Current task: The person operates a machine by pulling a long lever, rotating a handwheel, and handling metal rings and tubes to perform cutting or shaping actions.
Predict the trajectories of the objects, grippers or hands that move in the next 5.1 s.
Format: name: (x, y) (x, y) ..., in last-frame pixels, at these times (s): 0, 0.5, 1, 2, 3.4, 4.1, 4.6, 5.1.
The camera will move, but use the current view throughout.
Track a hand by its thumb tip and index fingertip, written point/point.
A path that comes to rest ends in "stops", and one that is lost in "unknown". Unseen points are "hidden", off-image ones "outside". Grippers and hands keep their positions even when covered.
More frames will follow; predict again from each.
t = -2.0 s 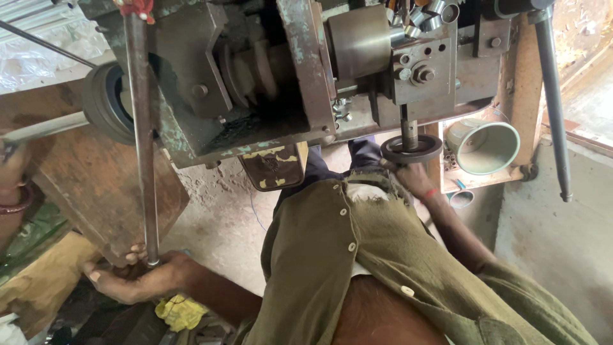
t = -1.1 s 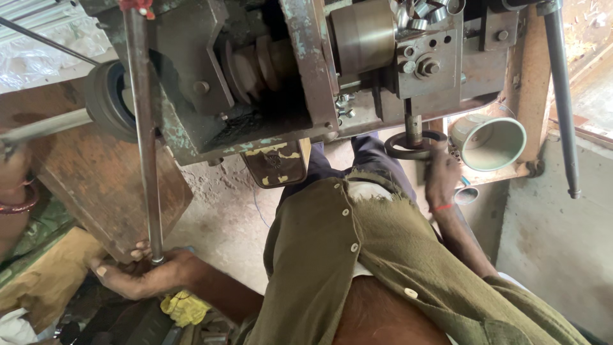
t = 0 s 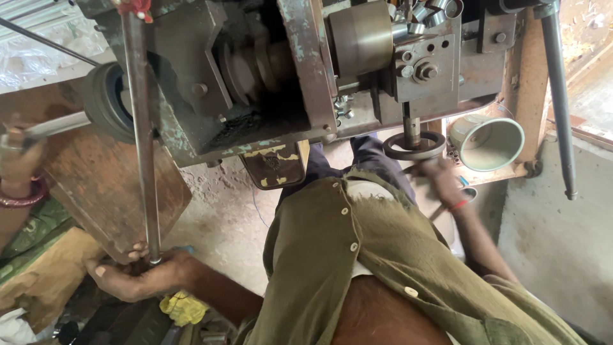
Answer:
left hand: (101, 273)/(85, 252) (119, 264)/(89, 268) (135, 261)/(109, 267) (151, 247)/(116, 270) (133, 247)/(104, 266) (125, 277)/(112, 267) (127, 265)/(99, 272) (129, 268)/(104, 270)
right hand: (416, 163)/(412, 154) (450, 140)/(424, 149) (469, 133)/(430, 140) (411, 146)/(408, 142) (428, 145)/(418, 151) (404, 149)/(400, 146) (432, 143)/(428, 142) (460, 137)/(432, 136)

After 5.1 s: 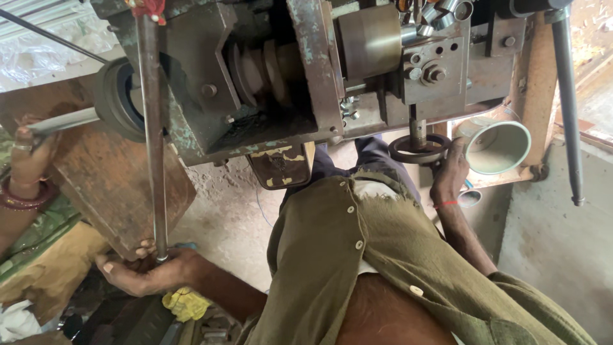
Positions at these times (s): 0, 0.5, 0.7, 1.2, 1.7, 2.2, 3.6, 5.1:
long steel lever: (154, 134) (152, 132) (151, 131) (161, 133) (154, 135) (154, 134) (170, 134) (170, 132)
left hand: (133, 263)/(109, 264) (135, 243)/(107, 263) (139, 245)/(109, 265) (151, 248)/(116, 271) (133, 248)/(106, 263) (111, 268)/(99, 250) (155, 243)/(121, 270) (153, 238)/(118, 261)
right hand: (465, 140)/(437, 138) (453, 145)/(429, 153) (385, 149)/(389, 144) (402, 154)/(398, 148) (427, 161)/(421, 152) (462, 138)/(434, 137) (405, 155)/(404, 149) (427, 149)/(423, 148)

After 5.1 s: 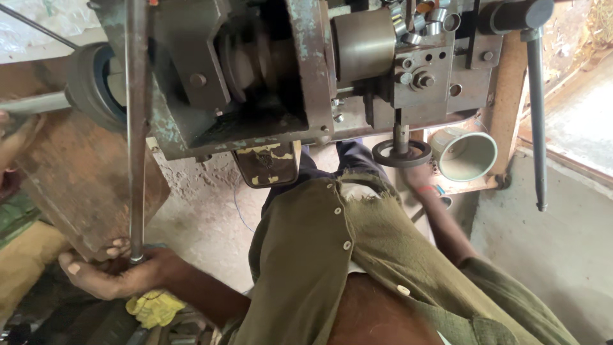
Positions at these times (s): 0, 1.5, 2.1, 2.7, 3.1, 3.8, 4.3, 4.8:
long steel lever: (137, 127) (123, 129) (177, 86) (165, 86) (164, 127) (162, 112) (177, 99) (181, 98)
black handwheel: (401, 153) (397, 150) (419, 180) stops
pile of shiny metal rings: (428, 21) (428, 21) (428, 21) (428, 21) (428, 21) (428, 21) (428, 21) outside
small metal ring: (455, 90) (455, 90) (455, 90) (455, 90) (455, 90) (440, 79) (456, 71) hidden
left hand: (117, 241)/(74, 267) (102, 251)/(70, 269) (94, 181)/(97, 166) (121, 183)/(134, 172) (202, 226)/(187, 213) (202, 212)/(179, 197) (215, 206)/(192, 191) (223, 207)/(197, 194)
right hand: (402, 151)/(398, 150) (445, 139)/(414, 140) (432, 160)/(414, 161) (379, 146)/(364, 147) (411, 152)/(415, 137) (440, 88)/(437, 74) (448, 82)/(459, 69) outside

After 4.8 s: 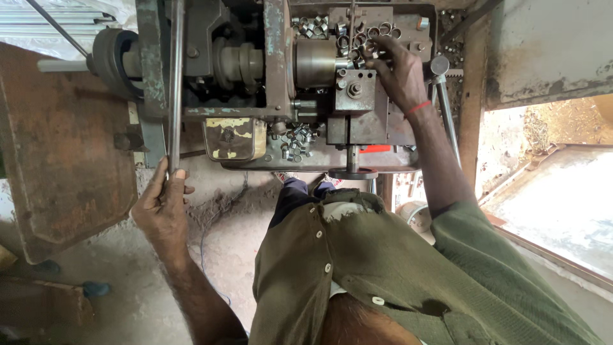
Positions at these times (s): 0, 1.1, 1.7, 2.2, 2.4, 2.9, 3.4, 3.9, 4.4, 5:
long steel lever: (176, 75) (178, 84) (178, 87) (179, 92) (180, 91) (179, 92) (179, 92) (180, 92) (174, 90) (169, 88)
pile of shiny metal rings: (370, 41) (366, 52) (357, 52) (346, 47) (339, 38) (313, 28) stops
left hand: (182, 174)/(162, 160) (182, 176)/(165, 160) (181, 178)/(166, 163) (184, 178)/(166, 165) (183, 180)/(166, 166) (182, 181)/(166, 168) (183, 183)/(167, 168) (183, 183)/(168, 169) (177, 184)/(163, 171) (172, 185)/(159, 172)
right hand: (374, 58)/(378, 38) (381, 68)/(383, 28) (361, 67)/(368, 47) (369, 62)/(374, 40) (361, 60)/(362, 40) (364, 52)/(356, 47) (356, 54)/(350, 47) (353, 59)/(347, 53) (433, 12)/(436, 8) (384, 36)/(376, 14)

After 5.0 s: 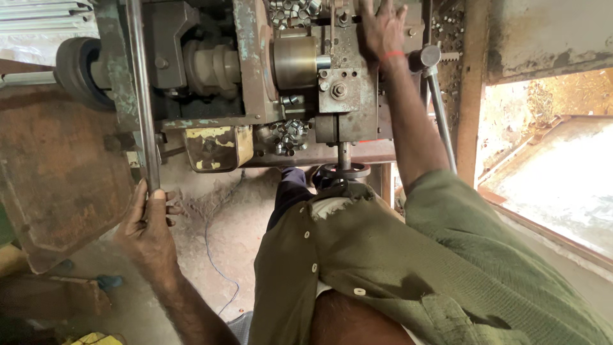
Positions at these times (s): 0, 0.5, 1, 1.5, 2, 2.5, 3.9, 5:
long steel lever: (143, 91) (127, 84) (129, 83) (150, 86) (158, 98) (154, 105) (141, 96) (140, 113)
left hand: (159, 194)/(144, 180) (147, 191)/(136, 175) (148, 191)/(135, 176) (166, 190)/(149, 176) (174, 193)/(158, 182) (172, 196)/(159, 184) (168, 208)/(131, 164) (165, 246)/(202, 190)
right hand: (376, 8)/outside (369, 54)/(362, 63) (360, 52)/(371, 40) (410, 21)/(404, 24) unknown

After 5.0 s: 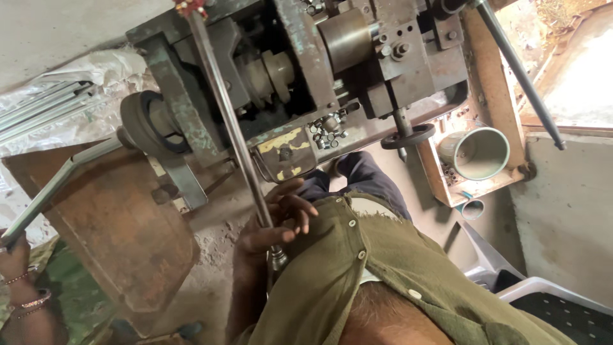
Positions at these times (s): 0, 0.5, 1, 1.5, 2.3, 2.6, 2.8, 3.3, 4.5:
long steel lever: (233, 129) (234, 122) (209, 123) (198, 117) (177, 152) (179, 133) (174, 146) stops
black handwheel: (407, 136) (418, 128) (412, 129) (412, 119) (413, 114) (410, 114) (409, 115) (409, 116) (408, 121)
left hand: (290, 240)/(301, 184) (265, 220)/(270, 205) (216, 236)/(192, 245) (213, 231)/(175, 241) (134, 293)/(138, 274) (161, 247)/(124, 261) (120, 279)/(134, 261) (127, 276)/(141, 259) (126, 273)/(142, 258)
right hand: (394, 189)/(400, 178) (404, 156)/(402, 147) (382, 142)/(389, 138) (379, 137)/(387, 141) (375, 138)/(381, 143) (375, 154)/(374, 158) (419, 146)/(413, 151) (398, 154)/(396, 160) (411, 133)/(405, 140)

